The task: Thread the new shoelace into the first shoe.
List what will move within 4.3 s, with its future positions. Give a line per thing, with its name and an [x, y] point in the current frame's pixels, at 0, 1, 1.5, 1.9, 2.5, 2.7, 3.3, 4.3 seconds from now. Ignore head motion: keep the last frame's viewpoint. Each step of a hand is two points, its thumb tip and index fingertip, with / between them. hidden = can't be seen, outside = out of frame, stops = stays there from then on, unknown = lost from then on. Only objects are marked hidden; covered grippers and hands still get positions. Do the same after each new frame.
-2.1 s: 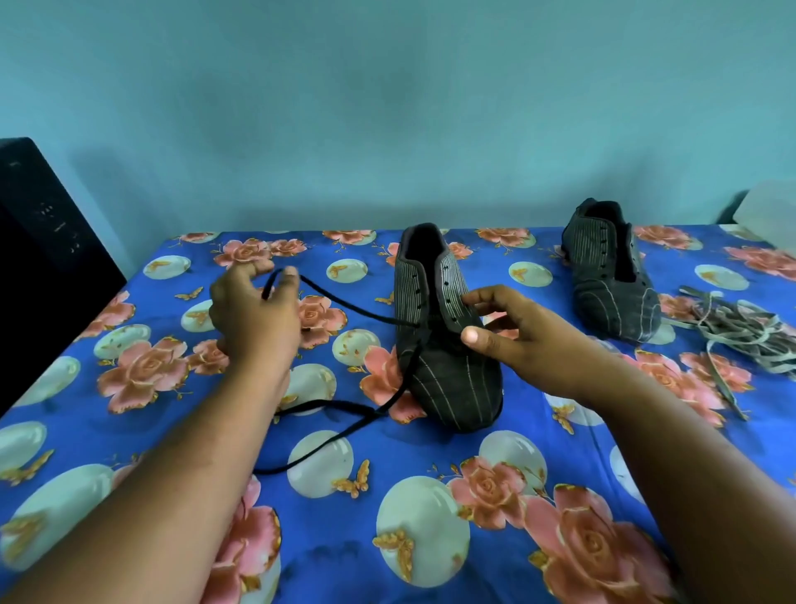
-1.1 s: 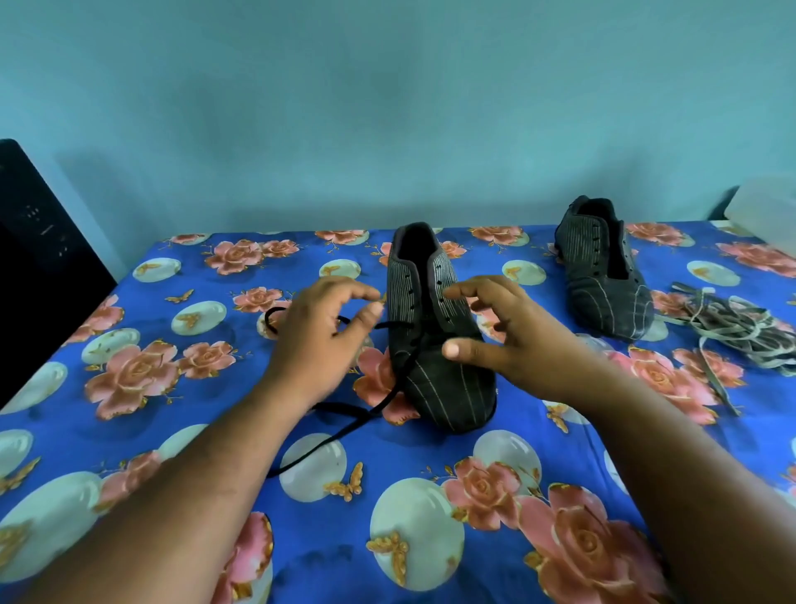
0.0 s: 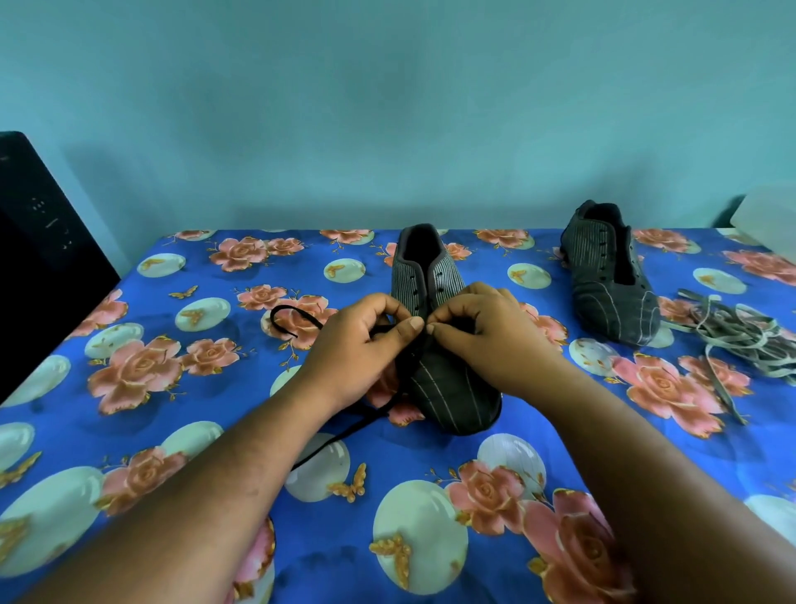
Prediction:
black shoelace: [423, 329] [407, 326] [362, 329] [433, 346] [450, 324] [476, 295] [446, 315] [473, 304]
left hand: [416, 320]/[412, 326] [394, 318]/[386, 334] [325, 334]/[333, 306] [422, 352]/[439, 334] [420, 325]/[417, 332] [417, 322]/[416, 327] [428, 326]/[426, 325] [453, 319]/[455, 330]
right hand: [427, 327]/[426, 331] [426, 316]/[423, 323] [481, 293]/[475, 308] [455, 344]/[462, 338] [469, 320]/[480, 341] [549, 244]/[579, 280] [442, 337]/[439, 294] [503, 287]/[498, 282]

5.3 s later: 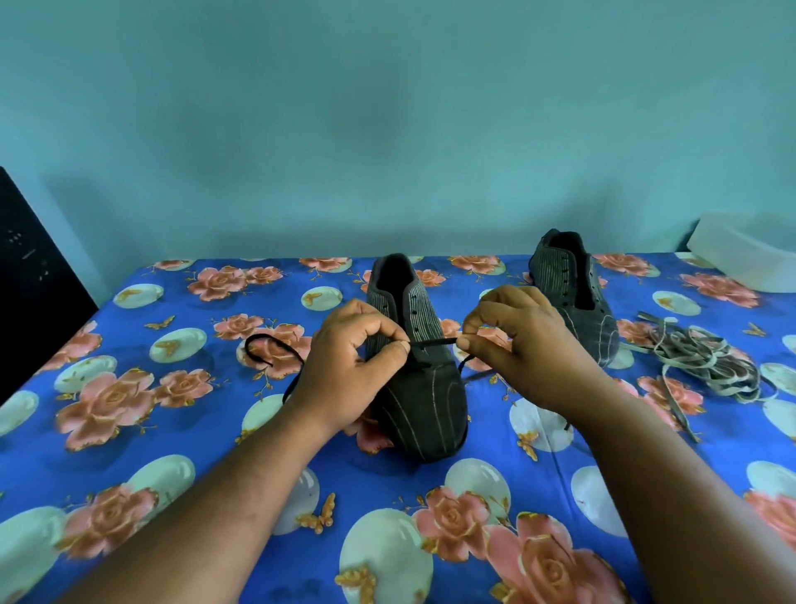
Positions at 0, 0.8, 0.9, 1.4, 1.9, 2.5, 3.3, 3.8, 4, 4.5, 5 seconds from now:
black shoelace: [433, 342] [439, 350] [436, 346] [408, 320] [434, 338] [404, 314] [429, 336] [404, 330] [410, 339] [416, 344] [418, 346]
left hand: [402, 344]/[404, 347] [440, 354]/[439, 339] [437, 347]/[428, 344] [343, 305]/[347, 318] [439, 340]/[445, 327] [337, 304]/[337, 312] [426, 334]/[425, 322] [397, 321]/[398, 321] [404, 328]/[404, 329] [410, 341]/[411, 342] [417, 341]/[415, 348]
right hand: [459, 337]/[464, 337] [442, 356]/[446, 362] [442, 349]/[447, 359] [464, 312]/[486, 346] [450, 333]/[454, 352] [469, 315]/[470, 333] [435, 337]/[433, 338] [413, 353]/[428, 335] [404, 356]/[426, 341] [422, 340]/[439, 340] [420, 342]/[427, 346]

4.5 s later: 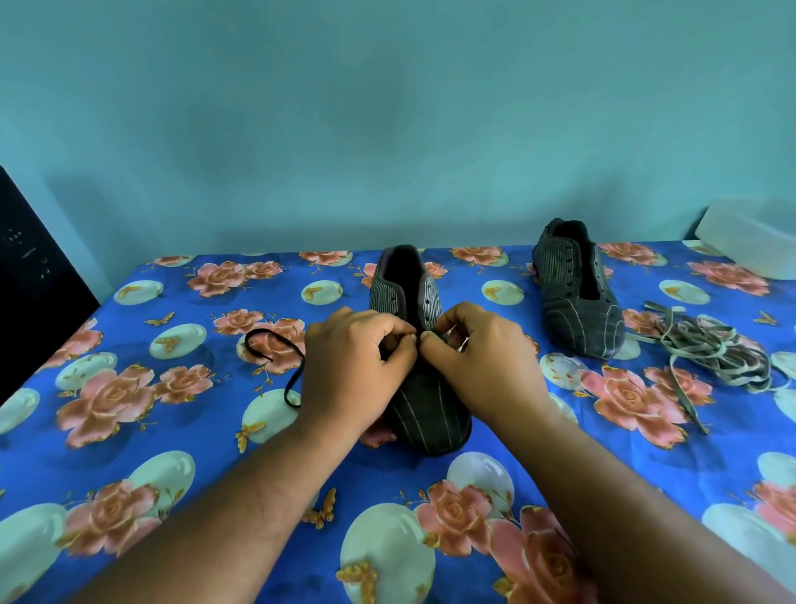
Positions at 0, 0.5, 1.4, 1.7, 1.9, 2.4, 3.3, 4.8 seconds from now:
black shoelace: [417, 336] [418, 339] [465, 319] [424, 338] [436, 335] [417, 350] [444, 333] [483, 323]
dark striped shoe: [418, 361] [415, 360] [406, 356] [406, 357] [405, 359] [397, 359] [398, 360] [413, 357]
left hand: [411, 334]/[412, 334] [417, 334]/[416, 340] [420, 359]/[404, 297] [412, 378]/[375, 286] [415, 375]/[372, 291] [410, 369]/[373, 307] [389, 347]/[382, 352] [403, 327]/[374, 301]
right hand: [423, 333]/[440, 332] [421, 335]/[429, 339] [548, 288]/[543, 288] [439, 336]/[437, 326] [455, 320]/[461, 326] [445, 329]/[447, 307] [444, 333]/[439, 322] [533, 306]/[531, 310]

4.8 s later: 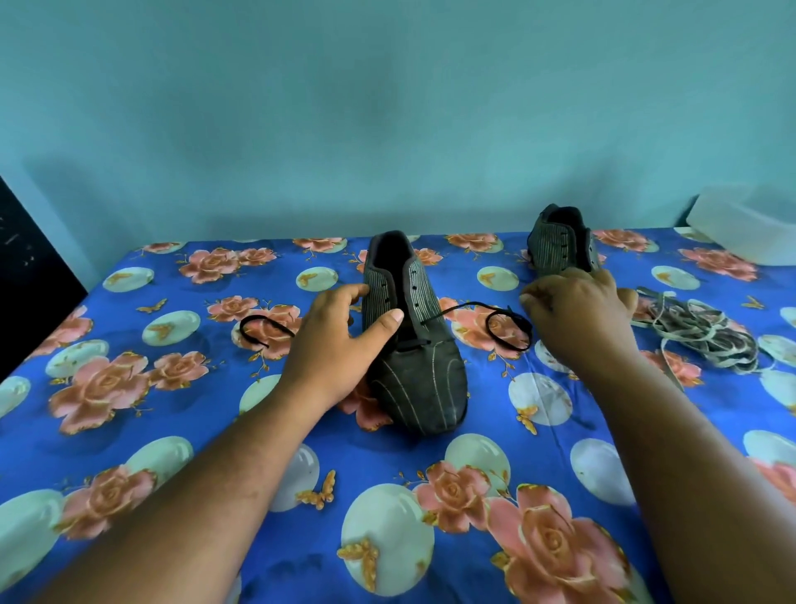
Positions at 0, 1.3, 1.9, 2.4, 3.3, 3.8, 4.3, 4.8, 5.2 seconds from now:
black shoelace: [479, 308] [473, 353] [471, 350] [422, 329] [428, 335] [427, 326] [417, 324] [399, 318] [366, 303]
dark striped shoe: [413, 339] [414, 338] [413, 336] [424, 347] [435, 357] stops
left hand: [400, 311]/[370, 286] [410, 321]/[383, 282] [400, 318]/[379, 295] [411, 322]/[397, 304] [425, 334]/[409, 311] [429, 329]/[413, 310] [406, 320]/[409, 314] [385, 311]/[391, 320] [311, 292]/[326, 291]
right hand: [529, 291]/[527, 295] [513, 314]/[511, 318] [507, 315]/[511, 323] [425, 324]/[434, 332] [426, 335]/[432, 338] [431, 325]/[429, 327] [424, 322]/[423, 319] [447, 313]/[432, 282] [461, 302]/[439, 278]

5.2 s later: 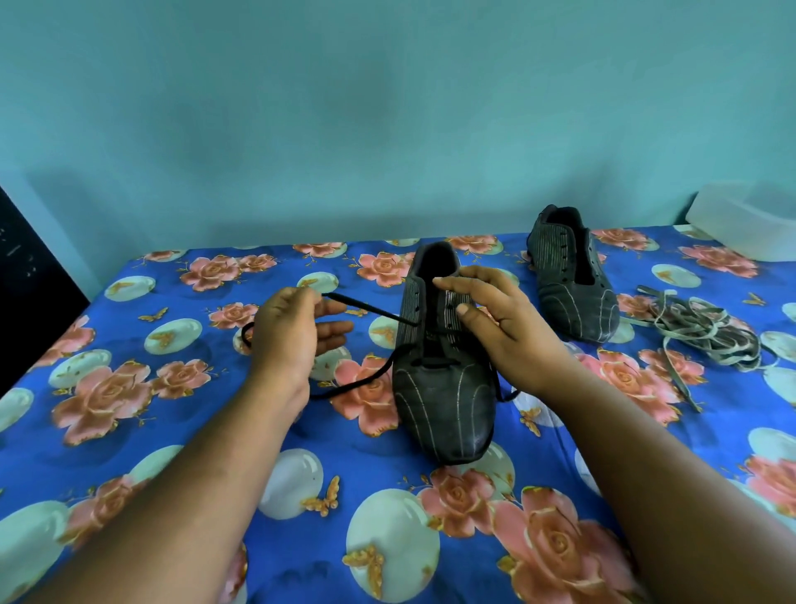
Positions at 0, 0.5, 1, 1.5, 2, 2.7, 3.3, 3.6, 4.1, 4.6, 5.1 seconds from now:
black shoelace: [367, 308] [408, 324] [384, 334] [366, 305] [373, 336] [371, 336] [374, 335] [377, 334] [385, 328] [406, 324] [391, 325]
left hand: [312, 297]/[326, 296] [399, 321]/[401, 323] [370, 300]/[360, 280] [325, 284]/[319, 292] [399, 316]/[397, 314] [401, 319]/[398, 324] [398, 319]/[399, 327] [398, 318]/[399, 327] [408, 315]/[405, 329] [409, 323]/[410, 326] [375, 317]/[373, 327]
right hand: [462, 305]/[439, 282] [464, 314]/[436, 283] [463, 310]/[439, 282] [463, 309]/[439, 281] [457, 314]/[439, 280] [459, 320]/[455, 311] [439, 334]/[438, 333] [430, 329]/[422, 327] [425, 330]/[427, 333] [425, 326]/[423, 331] [427, 322]/[429, 329]

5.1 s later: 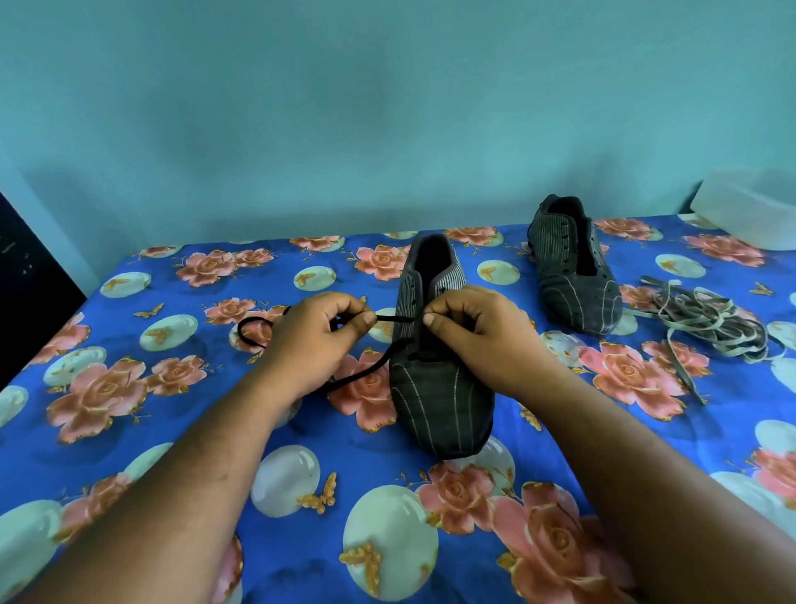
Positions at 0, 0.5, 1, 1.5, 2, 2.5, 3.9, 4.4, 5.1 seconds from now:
black shoelace: [389, 319] [385, 327] [389, 329] [383, 357] [383, 354] [405, 315] [504, 285] [428, 289] [433, 259]
left hand: [372, 311]/[370, 322] [380, 302]/[363, 308] [394, 335]/[381, 358] [402, 339]/[406, 314] [387, 316]/[411, 281] [404, 334]/[415, 325] [398, 325]/[391, 334] [428, 304]/[429, 289] [366, 266]/[364, 288]
right hand: [425, 315]/[427, 323] [461, 301]/[446, 298] [444, 310]/[439, 303] [402, 344]/[413, 324] [406, 339]/[395, 318] [421, 306]/[425, 314] [623, 231]/[620, 236] [439, 280]/[439, 302] [497, 240]/[489, 252]

